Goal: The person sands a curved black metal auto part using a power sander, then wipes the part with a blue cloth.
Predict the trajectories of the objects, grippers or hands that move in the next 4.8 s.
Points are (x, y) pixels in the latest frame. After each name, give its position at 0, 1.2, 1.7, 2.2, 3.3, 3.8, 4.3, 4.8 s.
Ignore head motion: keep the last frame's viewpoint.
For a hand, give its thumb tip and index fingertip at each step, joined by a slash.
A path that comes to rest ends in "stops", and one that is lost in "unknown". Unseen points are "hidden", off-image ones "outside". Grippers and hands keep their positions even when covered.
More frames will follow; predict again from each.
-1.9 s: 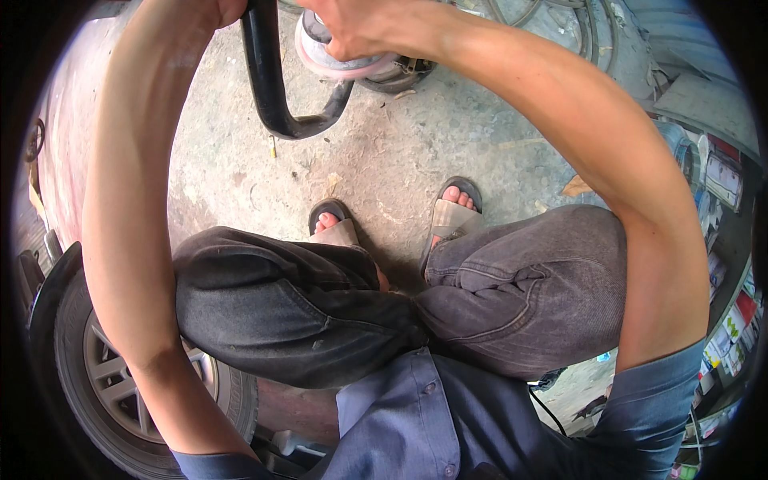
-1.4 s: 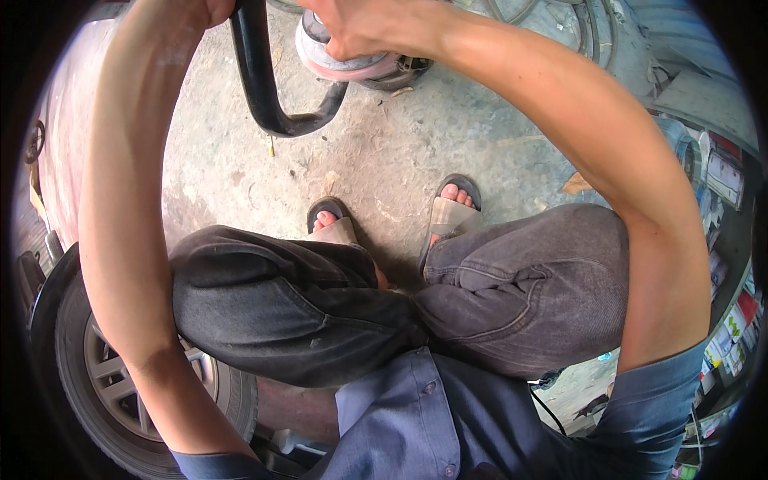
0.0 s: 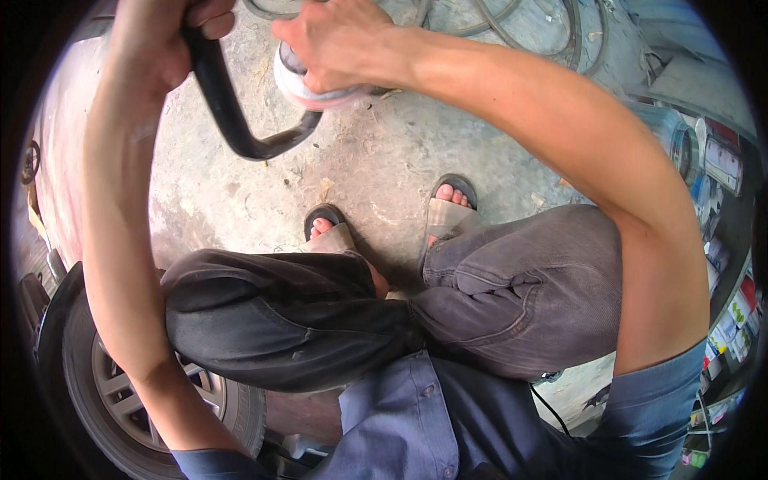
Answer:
curved black metal bar: (251, 148) (244, 139) (248, 137) hidden (256, 136) (268, 136) stops
orbital power sander: (319, 68) (346, 75) (346, 82) (341, 80) (336, 75) (356, 66) (360, 42) (367, 43)
left hand: outside outside/(174, 16) outside/(174, 0) unknown
right hand: (338, 46)/(331, 33) (351, 72)/(334, 49) (349, 82)/(326, 55) (351, 80)/(325, 54) (346, 88)/(315, 56) (355, 76)/(331, 40) (364, 60)/(335, 28) (366, 58)/(350, 24)

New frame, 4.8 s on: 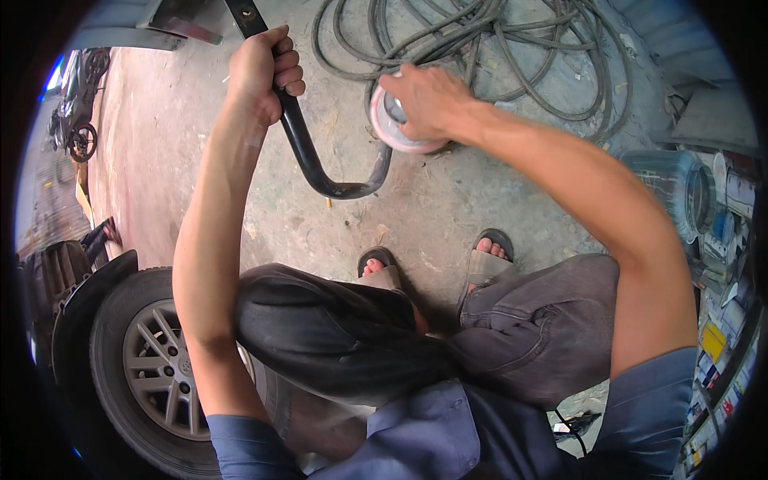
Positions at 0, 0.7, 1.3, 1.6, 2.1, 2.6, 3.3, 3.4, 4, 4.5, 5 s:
curved black metal bar: (329, 188) (334, 194) (314, 193) (402, 52) (393, 52) (381, 64) (322, 178) (325, 181) (300, 156) stops
orbital power sander: (409, 112) (402, 109) (414, 132) (426, 133) (416, 138) (469, 90) (532, 85) (536, 84) (517, 104) (504, 119) (504, 126)
worn tan sanding disc with white back: hidden hidden hidden hidden hidden hidden (512, 92) (506, 83) (487, 93) (461, 115) (461, 118)
left hand: (286, 27)/(270, 49) (309, 16)/(289, 44) (414, 41)/(408, 67) (440, 61)/(418, 86) (446, 59)/(428, 72) (453, 62)/(420, 89) (268, 110)/(265, 120) (268, 117)/(265, 128) (401, 74)/(387, 60) (424, 98)/(403, 75) (427, 94)/(406, 77)
right hand: (409, 125)/(394, 94) (402, 123)/(383, 92) (400, 117)/(392, 101) (405, 107)/(391, 91) (403, 108)/(390, 92) (443, 71)/(435, 40) (521, 61)/(512, 54) (512, 51)/(507, 51) (478, 61)/(466, 70) (445, 76)/(434, 86) (439, 77)/(427, 87)

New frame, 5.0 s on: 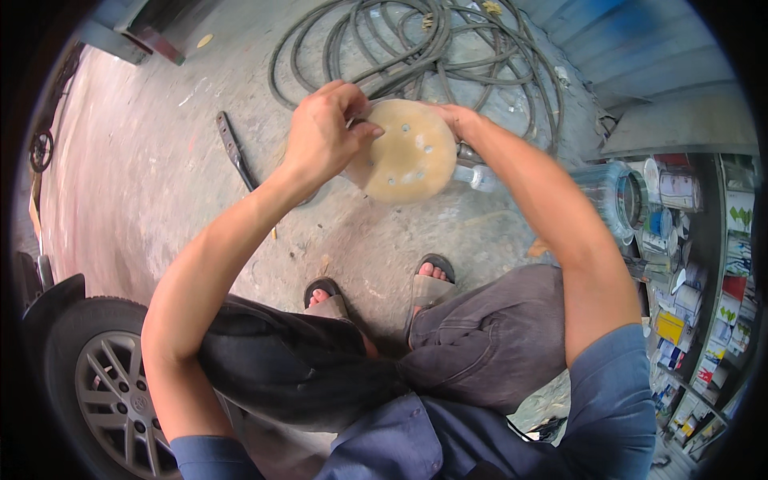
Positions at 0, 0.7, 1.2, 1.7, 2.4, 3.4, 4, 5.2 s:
orbital power sander: (442, 156) (388, 103) (734, 186) hidden hidden hidden hidden hidden
worn tan sanding disc with white back: (402, 150) (408, 106) hidden hidden hidden hidden hidden hidden
left hand: (375, 126)/(358, 110) (341, 123)/(336, 116) unknown
right hand: (384, 111)/(372, 122) (378, 74)/(363, 85) (743, 151)/(727, 128) unknown

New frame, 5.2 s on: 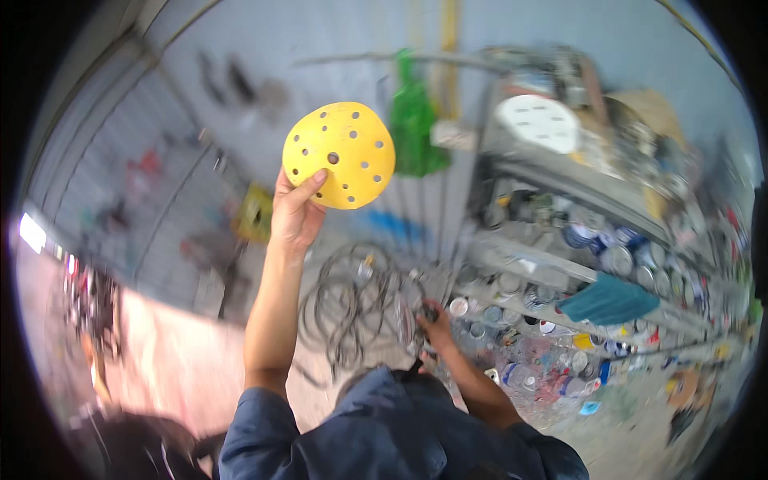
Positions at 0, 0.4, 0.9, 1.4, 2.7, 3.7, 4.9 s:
orbital power sander: (416, 319) (329, 336) (303, 357) (318, 346) (355, 367) (357, 374) (336, 373)
yellow perforated sanding disc: (338, 155) (257, 341) (275, 371) (302, 350) (346, 360) (354, 380) hidden
left hand: (321, 174)/(312, 146) (255, 357)/(241, 337) (271, 381)/(263, 365) (298, 357)/(289, 350) (338, 369)/(341, 367) (304, 373)/(306, 373) (305, 366)/(314, 368)
right hand: (415, 317)/(423, 300) (327, 305)/(317, 307) (281, 335)/(281, 345) (301, 326)/(301, 338) (343, 345)/(341, 354) (355, 374)/(354, 363) (334, 372)/(333, 368)

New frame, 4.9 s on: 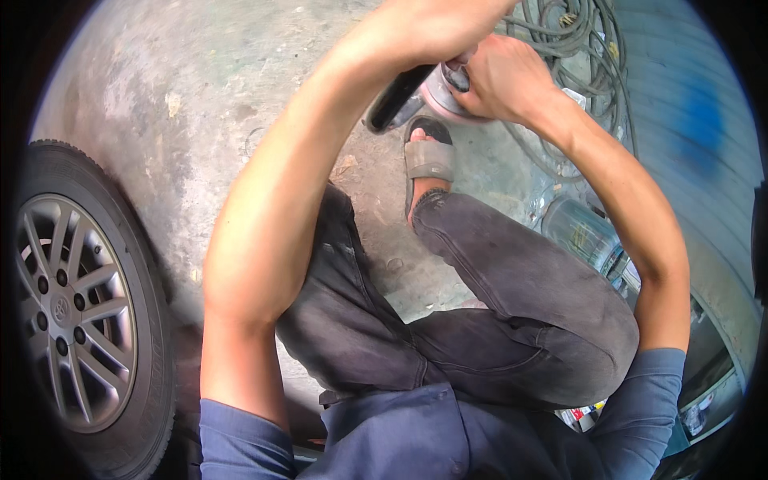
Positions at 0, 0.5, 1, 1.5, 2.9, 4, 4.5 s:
curved black metal bar: (379, 120) (393, 99) (409, 75) (374, 135) (380, 131) (395, 124) (396, 122)
orbital power sander: (460, 86) (463, 110) (454, 88) (433, 5) (416, 38) (427, 25) (434, 32)
left hand: outside/(500, 11) outside/(525, 18) (577, 1)/(526, 18) (563, 162)/(549, 150) (560, 150)/(548, 146) (573, 157)/(563, 152) (581, 153)/(571, 145)
right hand: (461, 80)/(470, 65) (457, 78)/(451, 69) (445, 52)/(448, 30) (432, 5)/outside (424, 51)/(415, 13) (431, 33)/(430, 1) (440, 43)/(437, 6)

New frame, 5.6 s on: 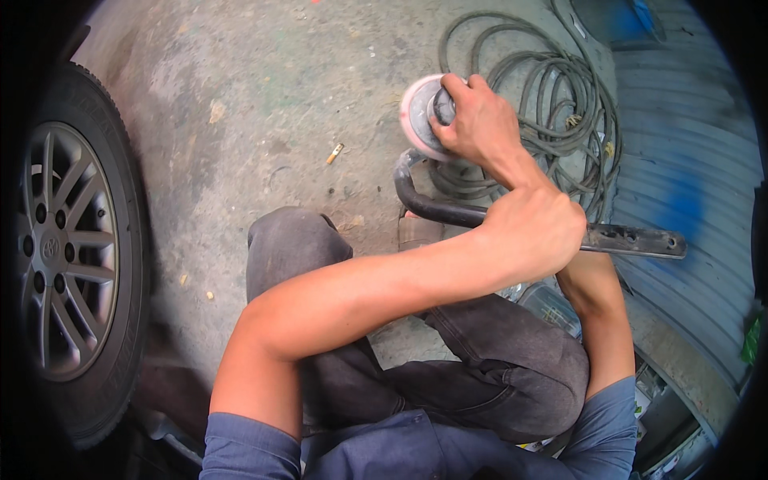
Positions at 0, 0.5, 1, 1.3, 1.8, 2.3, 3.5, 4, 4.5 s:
curved black metal bar: (412, 202) (411, 199) (401, 164) (397, 151) (373, 149) (366, 154) (364, 162) (368, 168) (375, 167)
orbital power sander: (440, 114) (445, 117) (449, 115) (436, 128) (432, 113) (425, 124) (426, 131) (431, 124) (433, 122)
left hand: (552, 236)/(545, 231) (554, 224)/(551, 213) (559, 135)/(538, 129) (508, 39)/(477, 41) (479, 17)/(462, 54) (460, 15)/(446, 54) (422, 13)/(418, 50) (431, 19)/(423, 61) (463, 27)/(438, 62)
right hand: (440, 116)/(449, 88) (443, 119)/(454, 90) (455, 128)/(467, 97) (441, 129)/(441, 101) (436, 123)/(433, 92) (430, 134)/(425, 103) (429, 142)/(429, 114) (431, 134)/(433, 107) (433, 131)/(434, 106)

